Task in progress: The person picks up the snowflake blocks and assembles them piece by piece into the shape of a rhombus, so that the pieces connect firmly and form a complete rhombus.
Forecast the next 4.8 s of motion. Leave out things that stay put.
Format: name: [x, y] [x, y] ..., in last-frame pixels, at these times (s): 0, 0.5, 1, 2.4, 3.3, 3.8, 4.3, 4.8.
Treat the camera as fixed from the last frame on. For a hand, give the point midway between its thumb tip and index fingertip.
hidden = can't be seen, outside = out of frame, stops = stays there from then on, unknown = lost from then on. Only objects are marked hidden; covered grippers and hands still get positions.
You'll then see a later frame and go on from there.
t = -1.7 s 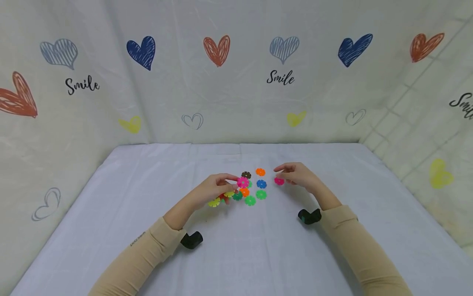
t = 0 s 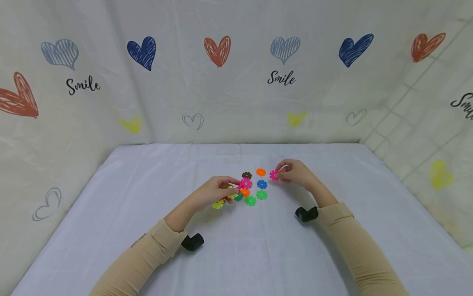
pink snowflake block: [274, 175] [257, 173] [252, 177] [248, 176] [242, 175] [243, 175] stops
left hand: [246, 188] [247, 190] [247, 190] [248, 188] [247, 184] [247, 184] [248, 182] [247, 179]
right hand: [282, 173] [266, 170] [260, 174] [253, 171] [246, 168] [246, 167] stops

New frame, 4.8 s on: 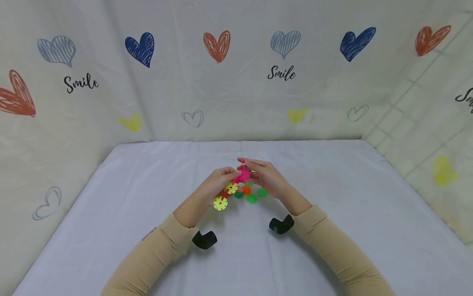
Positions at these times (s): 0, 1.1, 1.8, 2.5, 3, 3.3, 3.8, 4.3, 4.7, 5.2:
chain of connected snowflake blocks: [231, 188] [237, 201] [234, 194] [229, 186] [235, 186] [233, 189] [233, 190] [232, 193] [231, 194] [227, 194]
pink snowflake block: [243, 169] [253, 181] [241, 172] [234, 166] [239, 166] [238, 167] [241, 170] [244, 174] [245, 175] [241, 178]
light green snowflake block: [262, 192] [262, 192] [262, 192] [261, 192] [262, 191] [262, 187] [257, 167] [249, 163] [248, 165] [245, 169]
left hand: [248, 176] [258, 188] [248, 179] [240, 168] [244, 168] [244, 169] [246, 173] [249, 175] [250, 179] [247, 180]
right hand: [249, 163] [258, 180] [260, 172] [267, 191] [269, 192] [269, 187] [264, 164] [257, 159] [253, 162] [250, 165]

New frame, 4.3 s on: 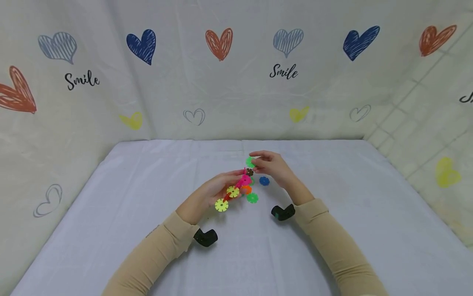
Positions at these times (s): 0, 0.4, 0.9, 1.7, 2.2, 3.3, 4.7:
chain of connected snowflake blocks: [233, 192] [232, 193] [228, 193] stops
pink snowflake block: [245, 173] [246, 175] [242, 177] [242, 177] [242, 176] [231, 171] [235, 173]
light green snowflake block: [251, 162] [249, 165] [246, 168] [243, 168] [243, 169] [230, 164] [234, 166]
left hand: [250, 174] [251, 178] [248, 179] [250, 176] [251, 178] [239, 171] [240, 170]
right hand: [258, 158] [254, 161] [251, 164] [249, 165] [249, 165] [265, 170] [272, 178]

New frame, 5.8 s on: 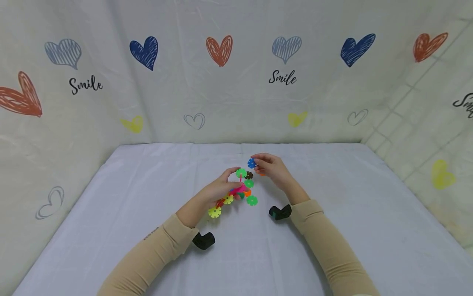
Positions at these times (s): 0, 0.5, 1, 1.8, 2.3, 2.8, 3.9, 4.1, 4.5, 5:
chain of connected snowflake blocks: [229, 198] [230, 200] [230, 200] [231, 200] [231, 200] [233, 199] [235, 193] [235, 190] [236, 179] [237, 177]
pink snowflake block: [241, 180] [243, 182] [244, 183] [243, 182] [242, 180] [243, 179] [245, 174] [248, 172] [252, 166] [255, 164]
light green snowflake block: [241, 173] [244, 175] [245, 176] [243, 174] [242, 172] [242, 172] [245, 167] [248, 165] [254, 159] [257, 158]
left hand: [247, 175] [249, 177] [250, 178] [249, 180] [250, 179] [250, 178] [246, 175] [245, 177] [234, 177] [232, 180]
right hand: [260, 159] [256, 163] [256, 163] [248, 162] [248, 161] [247, 159] [251, 157] [255, 154] [263, 150] [266, 148]

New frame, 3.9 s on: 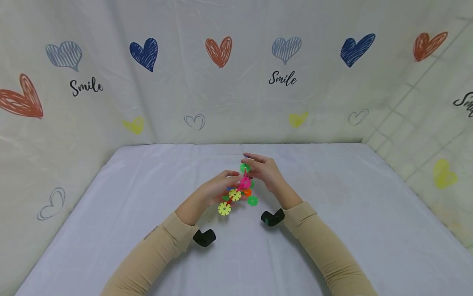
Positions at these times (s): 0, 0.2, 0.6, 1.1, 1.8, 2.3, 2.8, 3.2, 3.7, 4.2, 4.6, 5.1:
chain of connected snowflake blocks: [235, 194] [235, 190] [236, 180] [238, 178] [235, 173] [231, 167] [229, 170] [228, 174] [230, 175] [237, 173] [239, 174] [241, 177]
pink snowflake block: [245, 174] [248, 173] [252, 166] [255, 165] [254, 163] [249, 159] [249, 165] [248, 175] [251, 176] [257, 166] hidden hidden
light green snowflake block: [245, 168] [248, 166] [254, 160] [257, 158] [258, 157] [254, 154] [255, 161] [256, 171] [260, 173] [263, 161] hidden hidden
blue snowflake block: [246, 161] [249, 159] hidden hidden [261, 151] [258, 149] [262, 156] [264, 168] [268, 170] [268, 156] [272, 161] [278, 167]
orange snowflake block: hidden hidden [262, 173] [262, 173] [262, 173] [262, 173] [261, 172] [263, 175] [256, 162] [271, 142] [243, 159] [233, 168]
left hand: [246, 176] [245, 177] [234, 178] [232, 180] [225, 172] [218, 167] [217, 167] [217, 166] [222, 168] [225, 171] [228, 171] [230, 171]
right hand: [251, 157] [255, 155] [263, 150] [266, 149] [270, 148] [272, 157] [269, 172] [271, 171] [265, 161] [280, 142] [254, 160] [243, 169]

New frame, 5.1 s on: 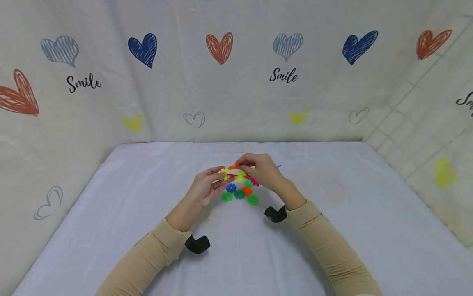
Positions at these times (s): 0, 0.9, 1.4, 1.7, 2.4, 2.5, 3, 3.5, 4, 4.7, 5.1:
chain of connected snowflake blocks: [241, 176] [241, 180] [242, 181] [241, 180] [240, 181] [240, 181] [243, 181] [241, 180] [239, 178] [237, 176] [231, 168]
blue snowflake block: [279, 166] [280, 175] [280, 173] [279, 174] [278, 174] [278, 174] [286, 179] [284, 175] [271, 160] [263, 155] [250, 148]
orange snowflake block: [234, 167] [232, 171] [232, 172] [231, 172] [230, 173] [231, 173] [233, 172] [231, 171] [228, 171] [227, 170] [219, 165]

